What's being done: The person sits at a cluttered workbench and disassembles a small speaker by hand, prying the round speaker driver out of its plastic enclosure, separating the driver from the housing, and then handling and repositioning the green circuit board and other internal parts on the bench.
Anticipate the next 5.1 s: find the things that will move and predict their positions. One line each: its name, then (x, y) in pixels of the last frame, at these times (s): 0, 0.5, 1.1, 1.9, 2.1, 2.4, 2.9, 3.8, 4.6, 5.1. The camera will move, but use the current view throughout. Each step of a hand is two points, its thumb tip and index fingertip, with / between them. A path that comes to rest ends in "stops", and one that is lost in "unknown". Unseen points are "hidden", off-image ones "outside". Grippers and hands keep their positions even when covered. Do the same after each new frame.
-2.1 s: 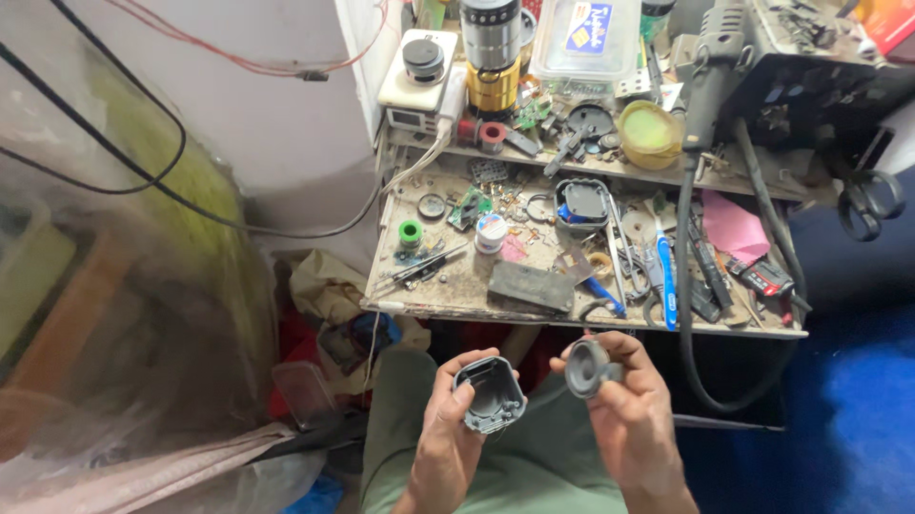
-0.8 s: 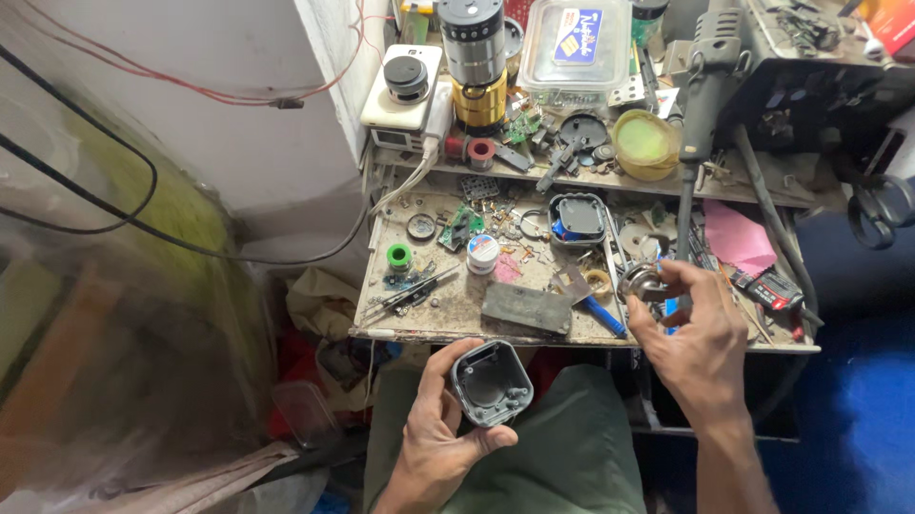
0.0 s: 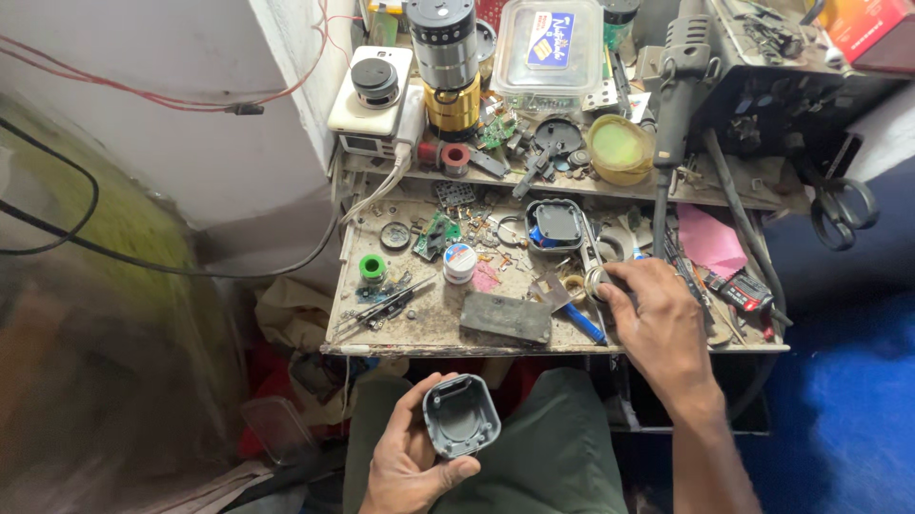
grey plastic speaker housing: (460, 415) (447, 415) (443, 415) (439, 399) (444, 381) (447, 357) (461, 284) (490, 222) stops
round speaker driver: (600, 281) (679, 279) (675, 281) (610, 278) (614, 275) (622, 242) (620, 249) (586, 215) (386, 38) (388, 68)
left hand: (472, 465)/(438, 378) (457, 460)/(424, 379) (456, 455)/(423, 380) (455, 444)/(425, 357) (456, 428)/(430, 339) (462, 402)/(426, 317) (477, 338)/(444, 246) (506, 256)/(476, 177) (460, 316)/(457, 293) (460, 320)/(461, 294)
right hand: (605, 286)/(612, 263) (702, 290)/(673, 275) (698, 291)/(665, 275) (616, 286)/(623, 263) (619, 283)/(626, 260) (629, 252)/(637, 227) (629, 260)/(638, 237) (604, 227)/(607, 197) (395, 52)/(403, 48) (400, 72)/(395, 61)

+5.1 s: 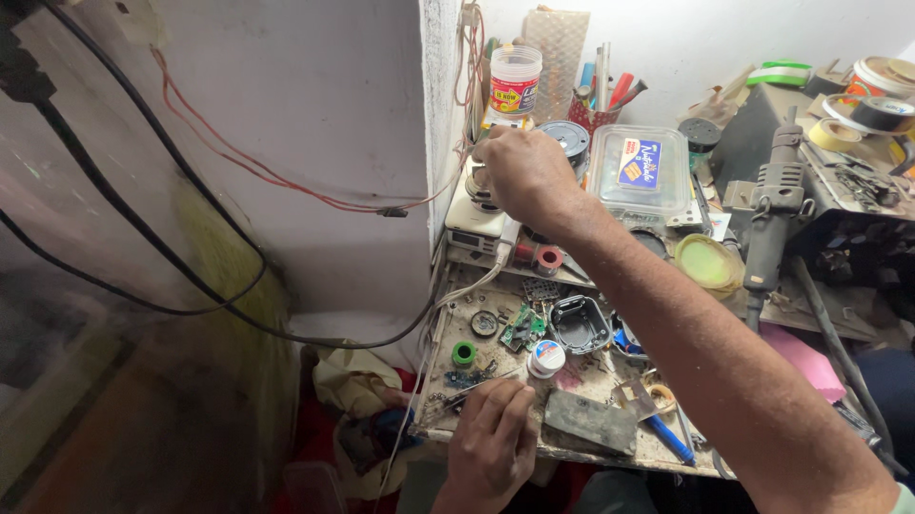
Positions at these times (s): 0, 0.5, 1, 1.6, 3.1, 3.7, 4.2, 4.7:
small white jar with blue-labelled lid: (546, 358) (546, 358) (546, 358) (546, 358) (525, 352) (489, 308) (487, 300) (485, 293)
left hand: (524, 412)/(530, 387) (524, 409)/(527, 385) (522, 411)/(525, 388) (523, 410)/(525, 390) (527, 371)/(517, 314) (496, 325)/(484, 273) (491, 301)/(494, 271) (513, 335)/(494, 322)
right hand: (490, 178)/(486, 169) (479, 191)/(475, 181) (464, 189)/(470, 170) (472, 175)/(506, 163) (645, 399)/(646, 382) (643, 407)/(646, 388) (651, 410)/(655, 391) (637, 394)/(640, 377)

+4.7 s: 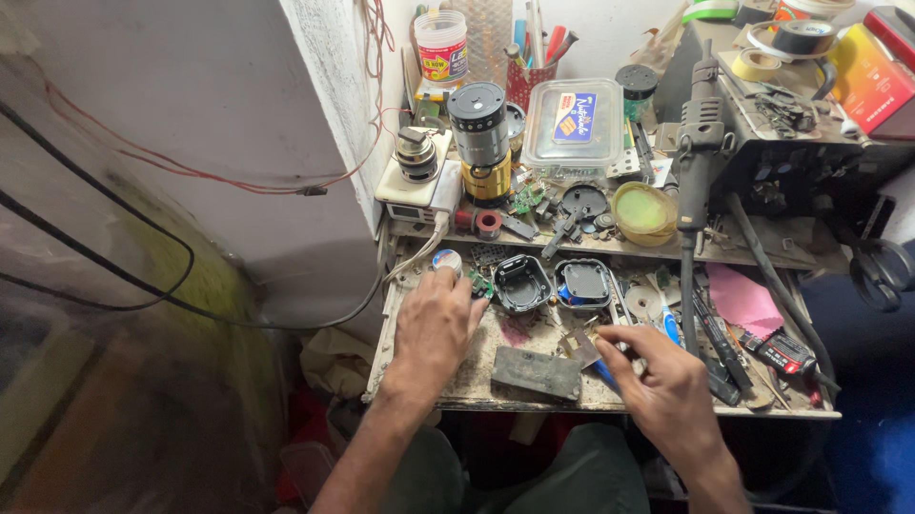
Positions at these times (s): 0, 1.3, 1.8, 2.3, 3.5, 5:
green circuit board: (482, 287) (482, 287) (482, 287) (478, 290) (499, 329) (487, 332)
small dark plastic port cover: hidden (509, 315) (583, 318) (593, 322) (555, 321) (509, 339)
left hand: (483, 303)/(463, 292) (506, 337)/(503, 323) (479, 321)/(460, 276) (473, 317)/(457, 263) (505, 361)/(464, 282) (507, 364)/(450, 294)
right hand: (600, 345)/(603, 329) (517, 340)/(518, 313) (597, 329)/(593, 312) (609, 334)/(603, 317) (573, 335)/(560, 306) (521, 346)/(517, 324)

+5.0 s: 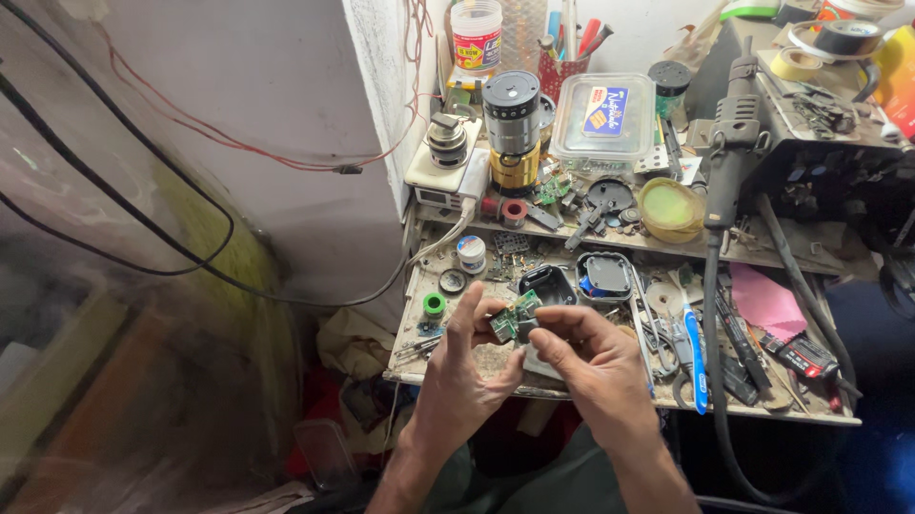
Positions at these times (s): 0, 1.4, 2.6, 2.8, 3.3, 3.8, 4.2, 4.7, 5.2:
green circuit board: (515, 317) (517, 322) (528, 350) (528, 350) (526, 351) (525, 349) (530, 345) (531, 347) (538, 364)
small dark plastic port cover: (526, 330) (562, 319) (531, 328) (530, 327) (527, 332) (531, 351) (540, 375) (537, 380) (545, 391)
left hand: (523, 354)/(473, 282) (494, 329)/(497, 296) (525, 360)/(497, 288) (524, 360)/(494, 287) (526, 341)/(491, 287) (529, 367)/(525, 326) (523, 372)/(534, 352) (522, 381)/(524, 356) (527, 394)/(529, 372)
right hand: (538, 337)/(534, 316) (576, 324)/(567, 305) (535, 348)/(531, 307) (537, 346)/(531, 307) (537, 353)/(528, 312) (546, 366)/(543, 339) (545, 385)/(547, 356) (543, 390)/(547, 367) (556, 392)/(558, 359)

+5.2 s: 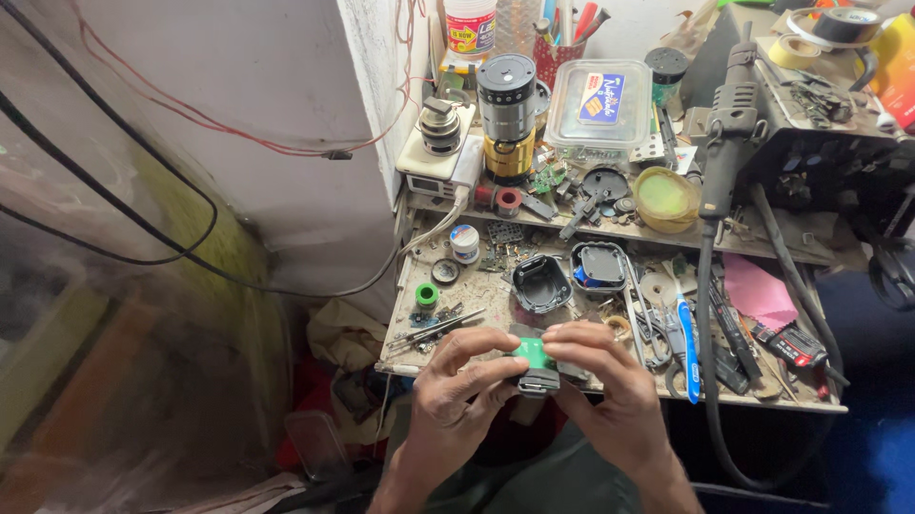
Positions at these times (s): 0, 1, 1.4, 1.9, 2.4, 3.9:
green circuit board: (530, 354) (529, 366) (537, 361) (534, 368) (533, 373) (534, 364)
small dark plastic port cover: (538, 381) (522, 358) (517, 353) (501, 349) (505, 365) (518, 356)
left hand: (519, 385)/(521, 363) (517, 373)/(510, 334) (518, 374)/(511, 334) (508, 367)/(496, 333) (490, 378)/(491, 335) (519, 367)/(503, 341)

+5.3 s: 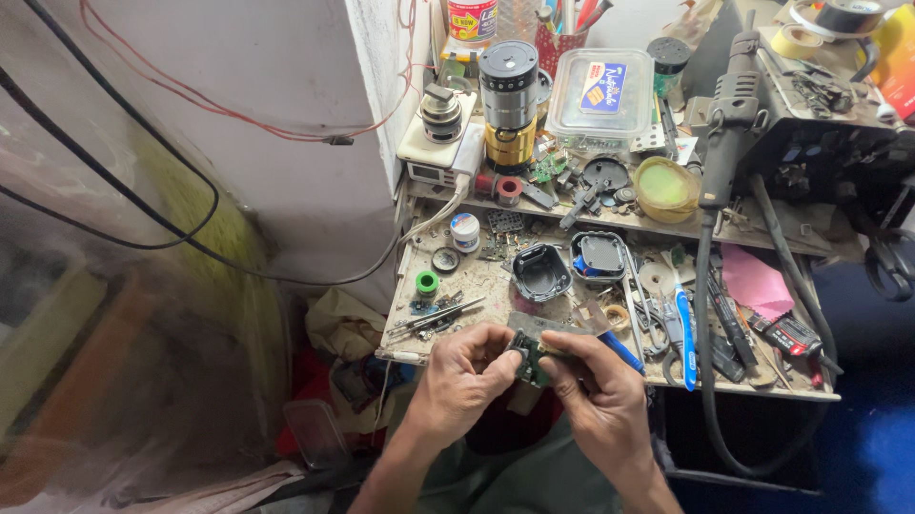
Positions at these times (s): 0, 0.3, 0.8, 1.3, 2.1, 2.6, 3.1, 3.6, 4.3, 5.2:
green circuit board: (532, 360) (553, 355) (553, 364) (573, 369) (588, 384) (576, 385) (559, 384) (562, 400) (571, 382) (555, 380)
small dark plastic port cover: (519, 344) (533, 349) (562, 364) (580, 368) (594, 385) (582, 386) (541, 371) (551, 375) (562, 352) (557, 355)
left hand: (516, 356)/(521, 349) (531, 372)/(533, 354) (559, 379)/(556, 349) (569, 387)/(573, 357) (590, 409)/(580, 374) (571, 405)/(562, 377) (543, 394)/(538, 376) (538, 391)/(535, 353) (546, 375)/(541, 357) (541, 390)/(543, 352)
right hand: (544, 368)/(548, 336) (551, 364)/(545, 338) (570, 369)/(559, 351) (586, 391)/(575, 359) (594, 397)/(589, 378) (586, 398)/(578, 377) (569, 398)/(559, 386) (590, 399)/(561, 391) (597, 377)/(550, 360) (575, 385)/(557, 365)

